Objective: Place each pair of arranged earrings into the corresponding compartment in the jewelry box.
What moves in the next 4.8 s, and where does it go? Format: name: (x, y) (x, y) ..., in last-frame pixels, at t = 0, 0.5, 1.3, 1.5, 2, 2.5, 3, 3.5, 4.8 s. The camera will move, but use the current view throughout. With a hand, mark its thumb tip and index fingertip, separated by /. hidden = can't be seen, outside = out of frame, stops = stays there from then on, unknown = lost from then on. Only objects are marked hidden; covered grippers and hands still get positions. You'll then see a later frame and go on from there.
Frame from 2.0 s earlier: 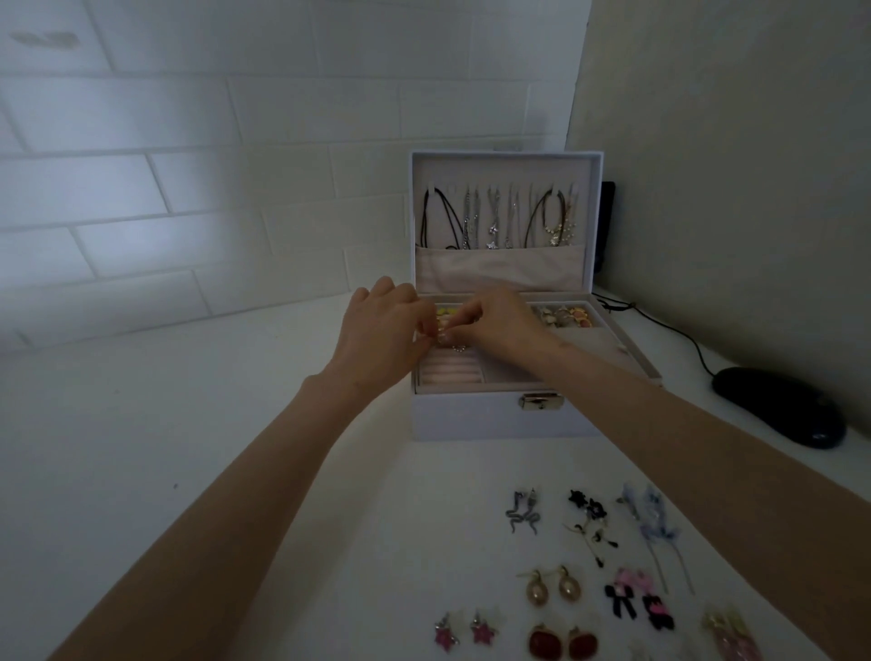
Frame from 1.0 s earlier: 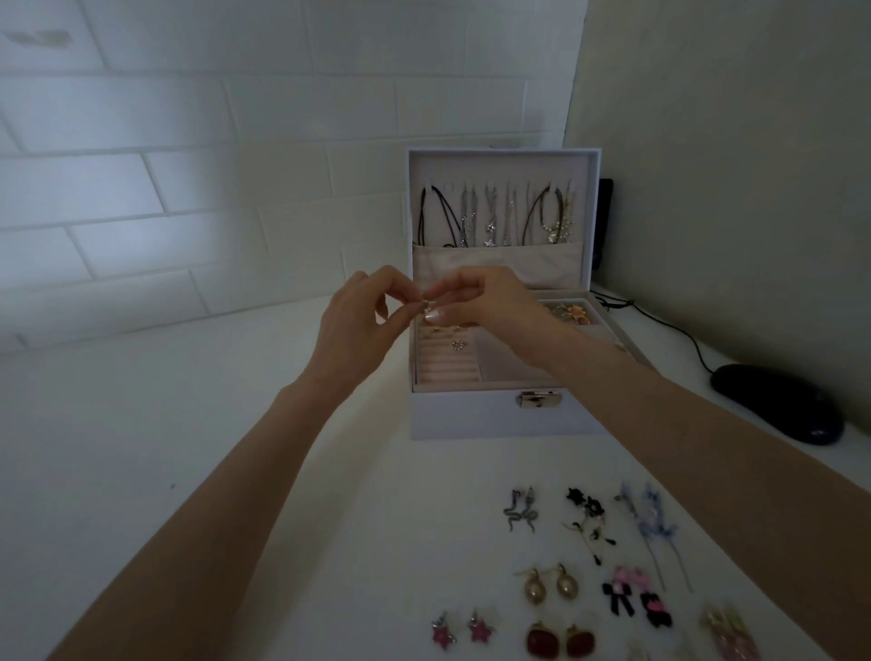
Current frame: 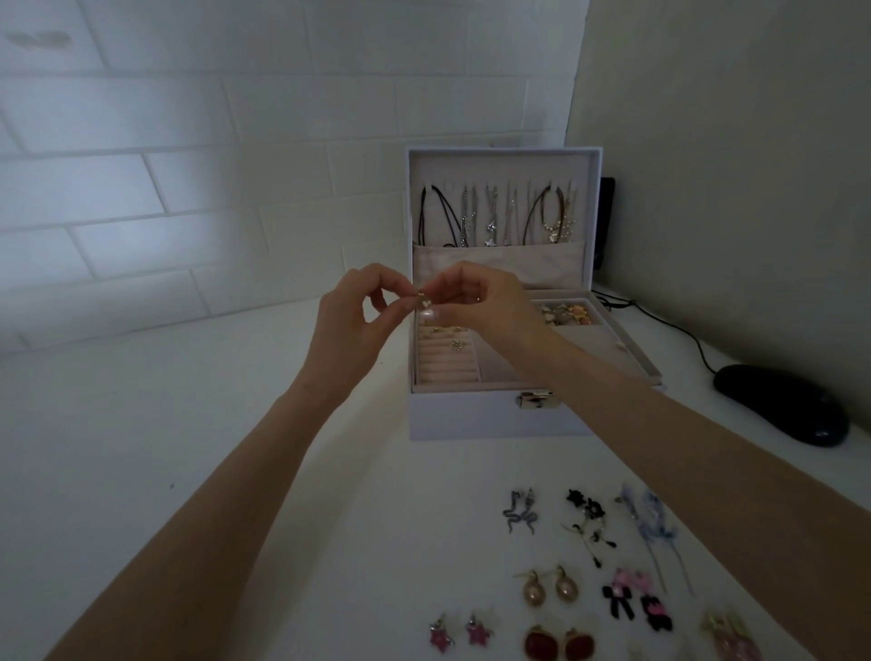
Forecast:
small gold stud earring: (423, 300) (428, 295) (441, 308) (441, 307) (442, 306) (430, 328) (441, 342) stops
left hand: (415, 300)/(413, 297) (419, 296)/(411, 296) (456, 312)/(438, 306) (457, 313)/(437, 306) (446, 313)/(437, 308) (438, 330)/(431, 323) (444, 332)/(433, 327) (446, 331)/(439, 329) (442, 333)/(439, 317)
right hand: (427, 320)/(427, 297) (428, 312)/(430, 292) (449, 315)/(451, 289) (447, 315)/(447, 290) (443, 319)/(444, 293) (470, 315)/(466, 309) (473, 314)/(467, 310) (471, 316)/(467, 312) (471, 336)/(441, 332)

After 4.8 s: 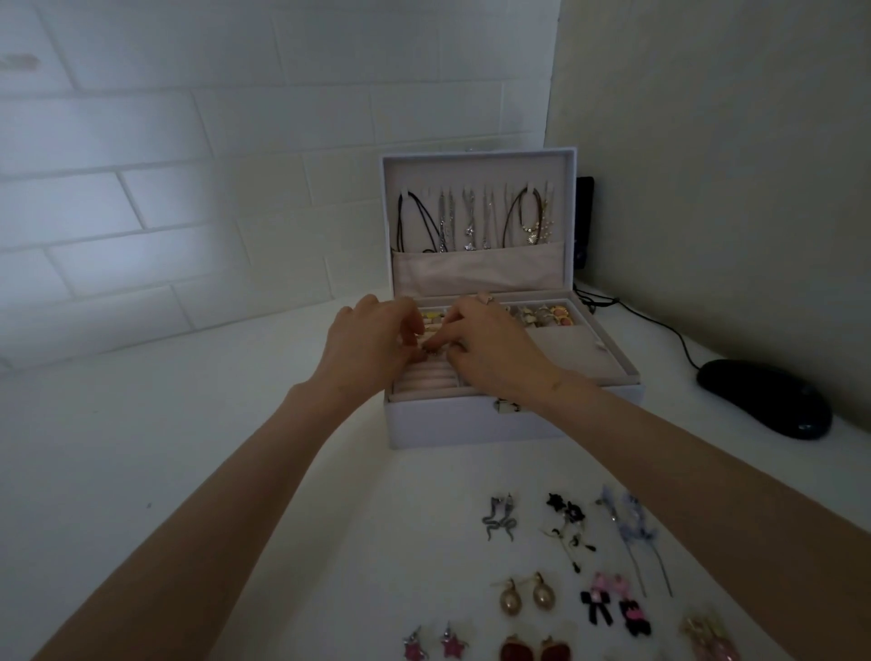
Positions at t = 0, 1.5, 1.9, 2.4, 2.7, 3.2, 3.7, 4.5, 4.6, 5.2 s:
small gold stud earring: (423, 346) (418, 374) stops
pink star earring: (414, 647) (414, 647) (421, 643) (398, 486) (408, 372) (417, 362) (421, 362) stops
pink star earring: (453, 645) (453, 645) (452, 644) (453, 456) (455, 358) (437, 356) stops
left hand: (422, 339)/(419, 323) (428, 533)/(409, 513) outside/(436, 622) (421, 478)/(412, 474) (413, 369)/(412, 362) (420, 359)/(420, 350) (423, 346)/(422, 339) (432, 348)/(418, 339) (429, 345)/(417, 340) (413, 379)/(398, 384)
right hand: (450, 341)/(422, 338) (430, 509)/(426, 495) outside/(418, 629) (451, 452)/(439, 450) (462, 360)/(453, 351) (437, 355)/(433, 343) (437, 356)/(435, 347) (430, 354)/(427, 349) stops

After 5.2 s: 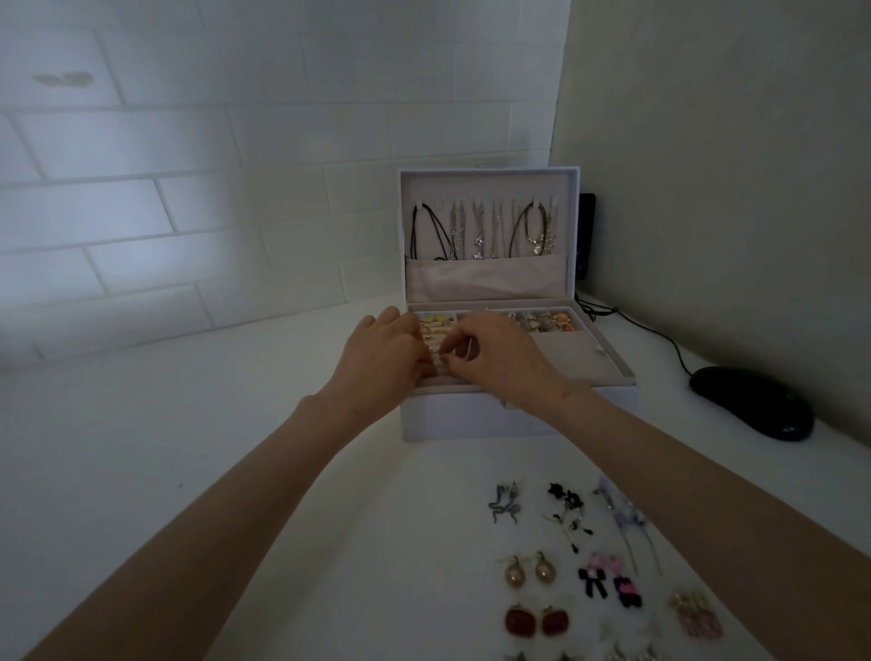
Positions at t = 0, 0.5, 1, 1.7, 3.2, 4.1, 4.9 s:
beige compartment cover: (565, 356) (565, 356) (565, 356) (565, 356) (565, 356) (569, 337) (427, 404)
left hand: (425, 377)/(410, 381) (434, 370)/(414, 363) (411, 350)/(423, 340) (417, 354)/(391, 325) (415, 371)/(400, 374) (462, 430)/(512, 406) (519, 507)/(506, 498)
right hand: (441, 359)/(443, 352) (443, 361)/(440, 357) (476, 351)/(448, 343) (536, 337)/(510, 321) (633, 376)/(637, 353) (629, 331)/(613, 284) (601, 449)/(592, 452)

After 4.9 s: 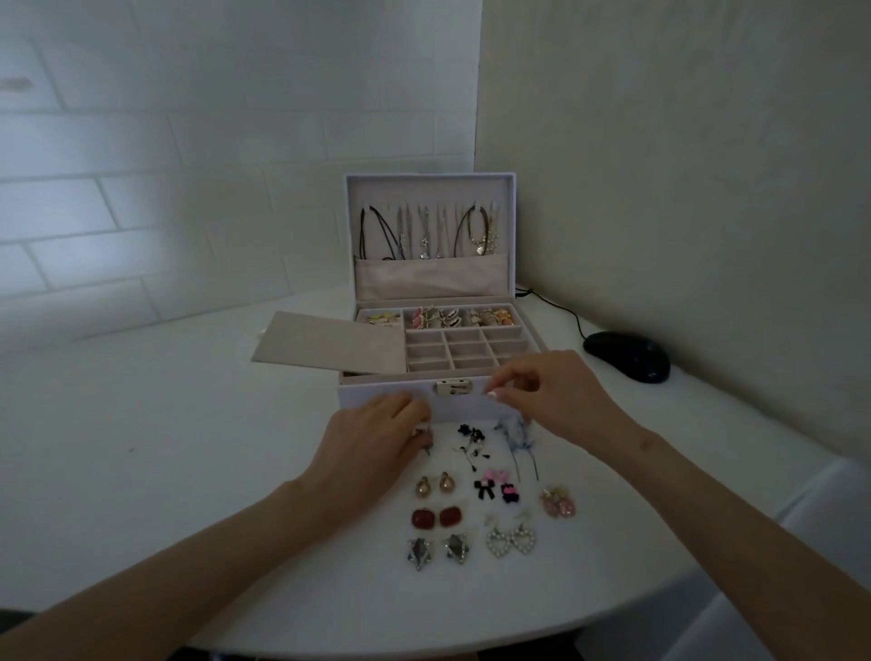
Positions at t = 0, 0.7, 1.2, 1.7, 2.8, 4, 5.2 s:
blue flower dangle earring: (505, 435) (509, 439) (489, 445) (480, 345) (432, 320) (419, 334) (418, 339)
blue flower dangle earring: (525, 438) (525, 436) (531, 434) (517, 357) (460, 314) (434, 333) (431, 338)
left hand: (427, 437)/(420, 436) (497, 402)/(497, 399) (493, 412)/(478, 398) (488, 334)/(475, 336) (431, 325)/(427, 316) (386, 320)/(417, 330) (386, 317)/(421, 315)
right hand: (493, 390)/(486, 392) (521, 412)/(524, 423) (526, 413)/(523, 416) (514, 349)/(521, 351) (463, 303)/(457, 296) (433, 333)/(429, 328) (447, 319)/(430, 323)

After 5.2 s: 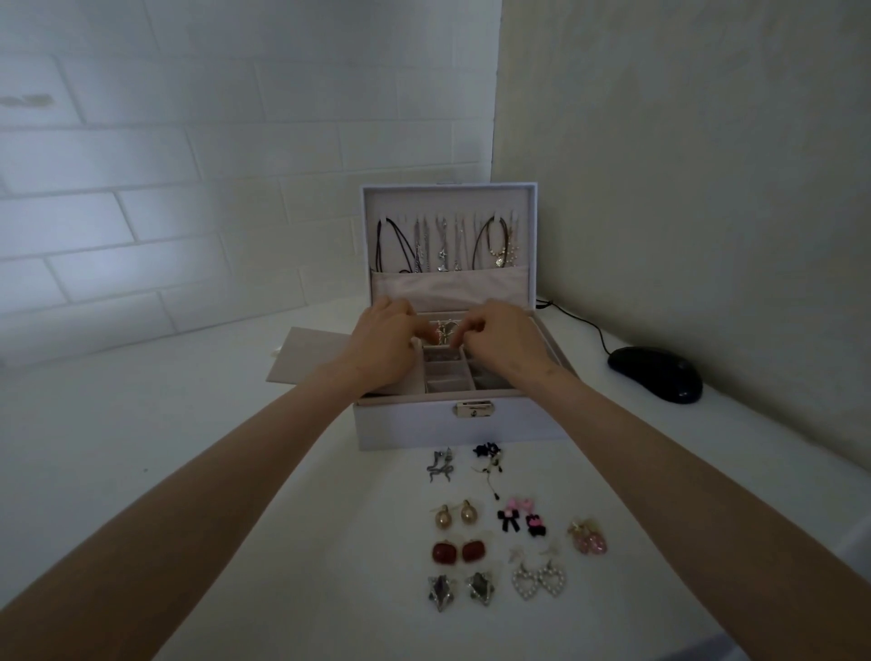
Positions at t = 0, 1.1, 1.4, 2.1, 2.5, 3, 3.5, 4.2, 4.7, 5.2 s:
silver snake earring: (434, 465) (437, 464) (438, 463) (460, 427) (491, 350) (477, 345) hidden hidden hidden hidden
silver snake earring: (448, 463) (448, 463) (450, 462) (483, 425) (511, 350) (502, 345) hidden hidden hidden hidden
black flower dangle earring: (480, 457) (480, 457) (480, 457) (480, 457) (480, 457) (480, 457) (480, 457) (483, 455) (478, 443) (519, 339)
black flower dangle earring: (493, 455) (493, 455) (493, 455) (493, 455) (493, 455) (493, 455) (493, 455) (495, 454) (510, 455) (549, 360)
left hand: (404, 334)/(439, 330) (429, 461)/(432, 464) (438, 460)/(437, 459) (462, 411)/(451, 408) (496, 342)/(488, 334) (472, 340)/(473, 337) (462, 336)/(462, 333) (492, 439)/(490, 423) (481, 439)/(469, 428) (519, 336)/(511, 332)
right hand: (467, 336)/(449, 339) (452, 443)/(443, 426) (442, 440)/(440, 438) (485, 400)/(489, 416) (510, 334)/(518, 336) (505, 339)/(505, 329) (508, 339)/(503, 332) (498, 443)/(485, 436) (509, 455)/(518, 444) (548, 361)/(560, 362)

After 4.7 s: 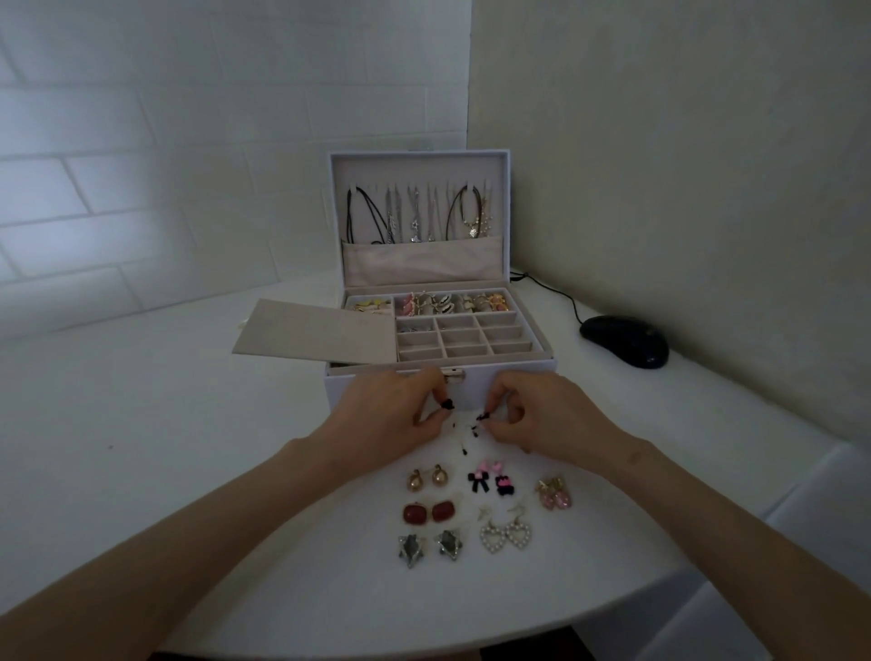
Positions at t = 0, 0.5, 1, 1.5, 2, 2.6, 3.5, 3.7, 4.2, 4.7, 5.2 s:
black flower dangle earring: (449, 410) (489, 306) (513, 290) (482, 316) (489, 321) (493, 322) (483, 322) stops
black flower dangle earring: (482, 421) (519, 327) (531, 307) (517, 313) (512, 303) (513, 303) (503, 321) stops
gold oval drop earring: (415, 481) (415, 481) (415, 481) (415, 481) (415, 481) (415, 481) (415, 481) (415, 481) (415, 481) (418, 478) (410, 446)
gold oval drop earring: (440, 477) (440, 477) (440, 477) (440, 477) (440, 477) (440, 477) (440, 477) (440, 477) (440, 477) (440, 477) (443, 440)
left hand: (451, 406)/(441, 396) (489, 304)/(481, 299) (514, 292)/(507, 288) (479, 302)/(481, 303) (471, 312)/(502, 314) (474, 317)/(502, 309) (470, 314)/(490, 304) (463, 315)/(486, 310) (450, 381)/(439, 373) (438, 484)/(421, 461) (421, 457)/(422, 424)
right hand: (480, 421)/(489, 410) (518, 328)/(530, 328) (534, 302)/(542, 308) (518, 309)/(529, 313) (510, 300)/(525, 302) (516, 298)/(528, 303) (519, 309)/(503, 310) (522, 313)/(503, 319) (472, 404)/(460, 398) (435, 480)/(423, 468) (434, 447)/(431, 436)

